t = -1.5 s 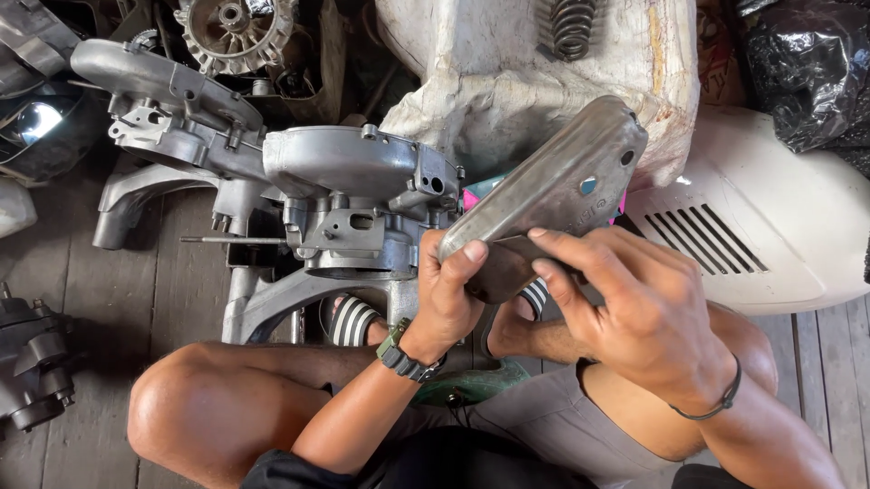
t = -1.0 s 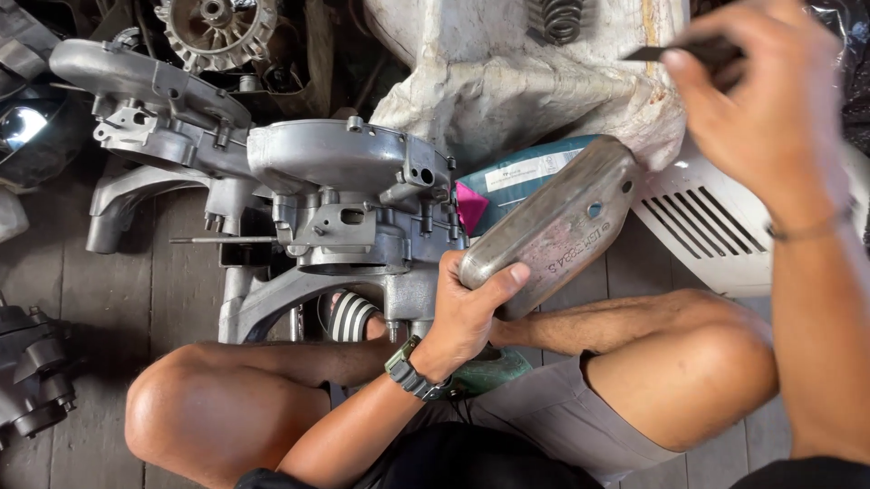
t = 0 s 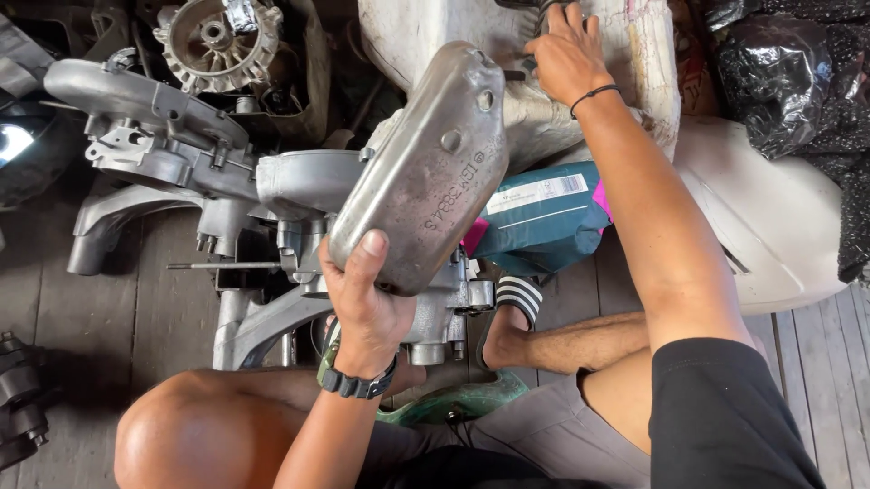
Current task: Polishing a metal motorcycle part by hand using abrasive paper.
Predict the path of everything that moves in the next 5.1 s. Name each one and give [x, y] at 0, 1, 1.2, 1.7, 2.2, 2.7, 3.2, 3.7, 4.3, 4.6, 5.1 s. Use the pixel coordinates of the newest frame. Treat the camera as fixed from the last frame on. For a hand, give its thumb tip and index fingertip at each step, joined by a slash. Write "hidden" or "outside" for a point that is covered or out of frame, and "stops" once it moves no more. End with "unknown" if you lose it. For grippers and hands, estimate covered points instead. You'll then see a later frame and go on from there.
stamped metal cover with two holes: [424, 170] [476, 202] [532, 250] [504, 223] [503, 221] [499, 220] [491, 212] [499, 216] [487, 210] stops
left hand: [368, 247]/[354, 224] [425, 244]/[431, 222] [491, 273]/[498, 277] [463, 265]/[465, 261] [447, 266]/[457, 268] [435, 266]/[450, 239] [429, 269]/[436, 241] [424, 273]/[445, 272] [417, 267]/[425, 246] [410, 267]/[441, 236] [409, 267]/[447, 234]
right hand: [540, 64]/[531, 45] [551, 161]/[564, 155] [616, 146]/[646, 145] [548, 224]/[545, 216] [507, 326]/[495, 308] [520, 290]/[514, 279] [514, 321]/[497, 232] [488, 378]/[464, 298] [493, 338]/[482, 250] [499, 344]/[494, 246] [482, 371]/[474, 287]

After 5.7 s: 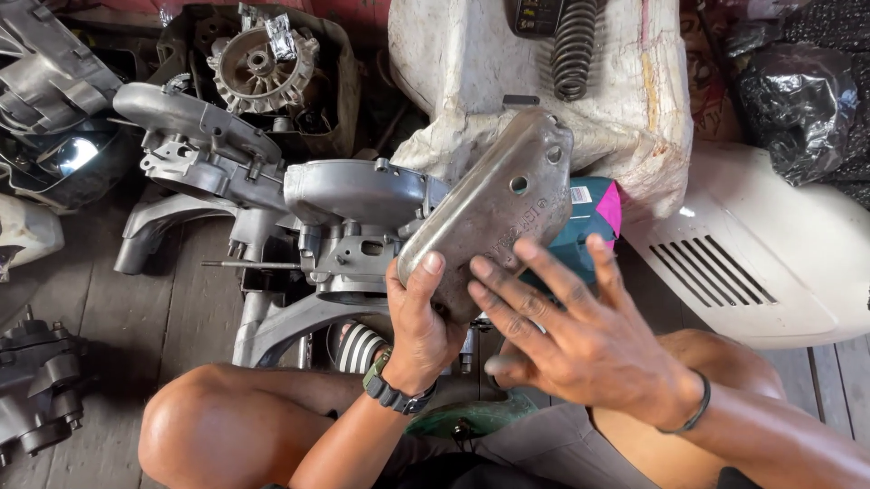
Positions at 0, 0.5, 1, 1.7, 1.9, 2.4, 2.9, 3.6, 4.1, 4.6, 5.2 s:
left hand: [428, 265]/[438, 245] [423, 267]/[421, 245] [436, 267]/[452, 242] [428, 266]/[429, 243] [430, 266]/[452, 241] [423, 268]/[445, 239] [424, 264]/[446, 231] [423, 264]/[427, 240] [419, 258]/[431, 237] [420, 259]/[443, 226] [431, 271]/[428, 253]
right hand: [486, 362]/[475, 285] [502, 341]/[509, 240] [518, 302]/[492, 282] [520, 309]/[523, 222] [489, 360]/[476, 279] [498, 346]/[494, 263] [512, 310]/[518, 222] [485, 354]/[492, 260] [505, 318]/[508, 229] [484, 366]/[471, 286] [486, 353]/[481, 275]

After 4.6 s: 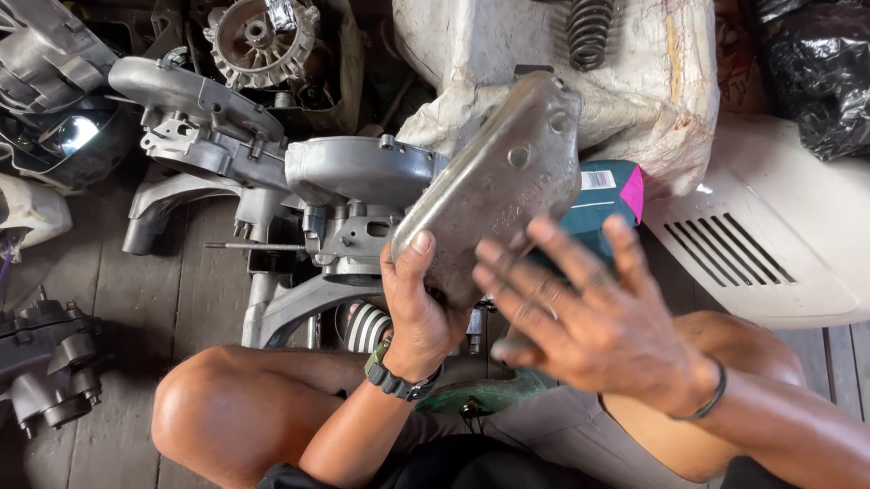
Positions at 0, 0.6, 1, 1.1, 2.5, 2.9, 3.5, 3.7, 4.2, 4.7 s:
stamped metal cover with two holes: [492, 186] [505, 191] [510, 192] [517, 192] [457, 169] [418, 156] [415, 155] [417, 157] [410, 156] [407, 150]
small piece of abrasive paper: hidden hidden [513, 207] [488, 246] [427, 228] [395, 215] [394, 215] [394, 217] [389, 216] [385, 210]
left hand: [422, 243]/[446, 208] [434, 255]/[431, 236] [452, 264]/[437, 250] [452, 265]/[440, 251] [405, 230]/[407, 214] [372, 214]/[375, 201] [370, 216]/[362, 202] [371, 217]/[362, 203] [366, 217]/[363, 201] [362, 212]/[360, 196]
right hand: [489, 353]/[476, 271] [492, 339]/[486, 260] [518, 293]/[518, 208] [487, 339]/[487, 247] [580, 75]/[579, 17] outside outside outside outside outside

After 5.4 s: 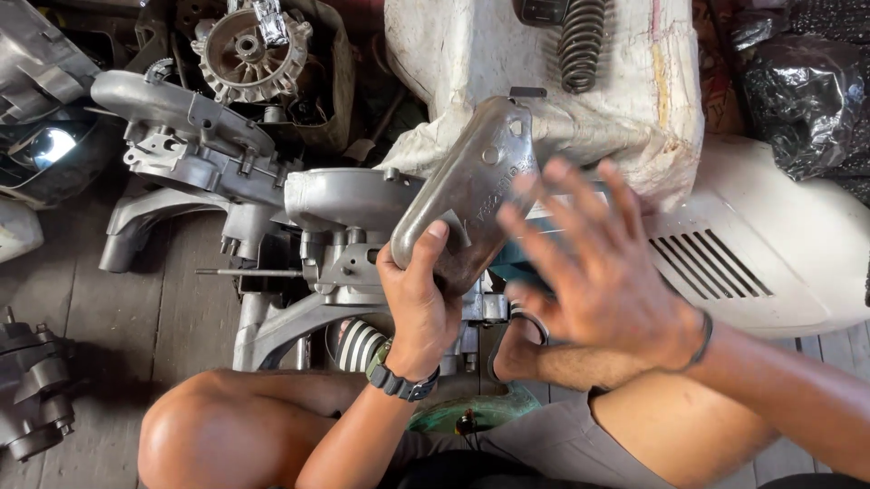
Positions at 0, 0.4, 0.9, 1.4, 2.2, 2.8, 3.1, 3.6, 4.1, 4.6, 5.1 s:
stamped metal cover with two holes: [466, 190] [490, 207] [492, 216] [493, 224] [491, 218] [491, 212] [491, 212] [485, 218] [484, 214] [489, 216] [484, 210]
small piece of abrasive paper: [451, 232] [474, 265] hidden hidden hidden hidden hidden hidden hidden hidden hidden
left hand: [428, 236]/[419, 230] [446, 259]/[437, 248] [444, 273]/[426, 255] [428, 274]/[420, 258] [422, 275]/[419, 267] [419, 274]/[415, 266] [418, 272]/[418, 266] [413, 273]/[413, 268] [415, 275]/[411, 267] [412, 273]/[417, 267] [406, 268]/[419, 258]
right hand: [501, 284]/[504, 206] [493, 361]/[481, 278] [498, 358]/[494, 262] [492, 368]/[481, 275] [493, 365]/[481, 273] [483, 377]/[465, 289] [478, 381]/[459, 286] [484, 356]/[472, 265] [494, 325]/[499, 222] [483, 357]/[472, 265] [482, 368]/[473, 279]

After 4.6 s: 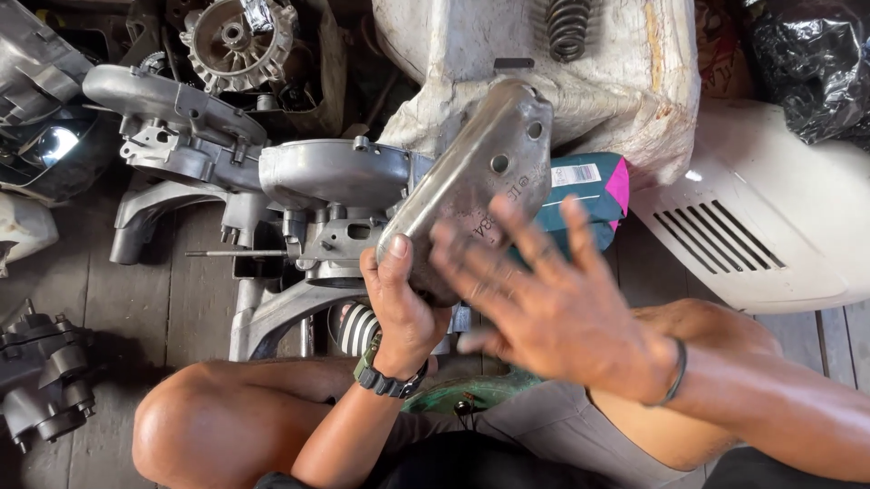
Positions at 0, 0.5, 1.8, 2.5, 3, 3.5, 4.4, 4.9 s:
stamped metal cover with two holes: [470, 190] [462, 184] [451, 180] [448, 183] [440, 177] [443, 178] [449, 176] [456, 178]
small piece of abrasive paper: hidden hidden hidden hidden [461, 196] hidden hidden [437, 259]
left hand: [392, 250]/[401, 245] [383, 244]/[400, 235] [362, 237]/[408, 202] [348, 225]/[398, 194] [340, 224]/[391, 196] [339, 224]/[388, 196] [345, 225]/[393, 194] [349, 225]/[402, 195]
right hand: [461, 331]/[445, 238] [462, 342]/[448, 252] [458, 331]/[441, 242] [454, 331]/[442, 245] [462, 320]/[448, 230] [455, 332]/[438, 246] [470, 310]/[465, 220] [457, 337]/[441, 257]

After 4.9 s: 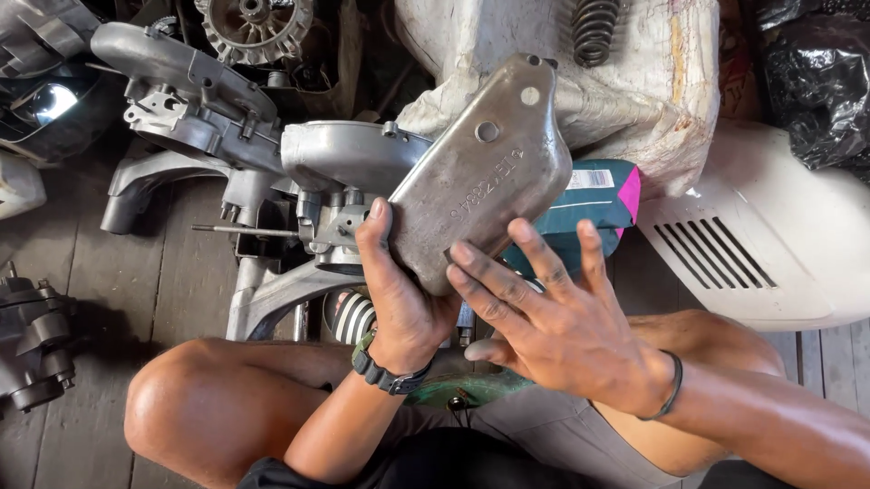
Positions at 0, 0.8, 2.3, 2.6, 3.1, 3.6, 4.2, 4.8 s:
small piece of abrasive paper: [454, 255] hidden hidden hidden hidden hidden [502, 189] hidden
left hand: [370, 213]/[422, 187] [383, 223]/[428, 196] [385, 230]/[432, 196] [385, 229]/[429, 203] [384, 227]/[431, 194] [382, 225]/[427, 189] [387, 225]/[431, 191] [393, 231]/[435, 208]
right hand: [468, 335]/[459, 253] [477, 332]/[481, 231] [470, 342]/[475, 242] [471, 337]/[475, 247] [476, 314]/[485, 224] [478, 308]/[483, 219] [477, 317]/[490, 219] [476, 328]/[493, 223]

